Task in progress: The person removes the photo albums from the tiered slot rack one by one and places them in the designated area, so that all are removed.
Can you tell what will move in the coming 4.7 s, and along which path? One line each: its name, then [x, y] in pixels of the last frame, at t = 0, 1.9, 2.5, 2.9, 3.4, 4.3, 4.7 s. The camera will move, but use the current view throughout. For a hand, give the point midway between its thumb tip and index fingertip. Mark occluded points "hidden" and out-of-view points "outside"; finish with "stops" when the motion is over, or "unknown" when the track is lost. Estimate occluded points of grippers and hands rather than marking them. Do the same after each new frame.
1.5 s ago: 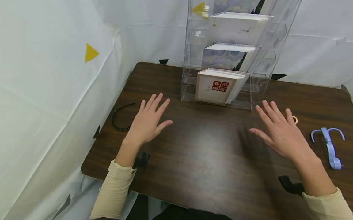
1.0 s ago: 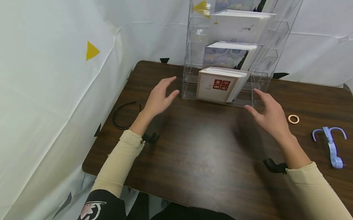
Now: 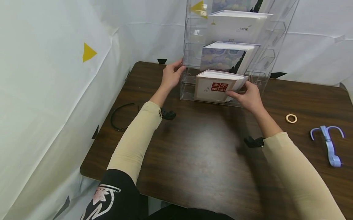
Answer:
beige photo album with red Chinese characters: [216, 87] [284, 147] [292, 160] [291, 160] [290, 160] [282, 160] [282, 160]
right hand: [229, 89] [297, 143] [303, 155] [308, 155] [306, 156] [273, 115] [248, 80]

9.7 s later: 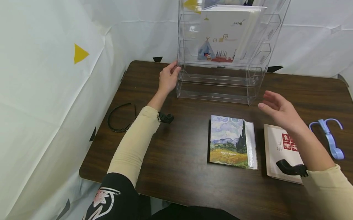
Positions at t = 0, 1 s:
right hand: [259, 98] [257, 72]

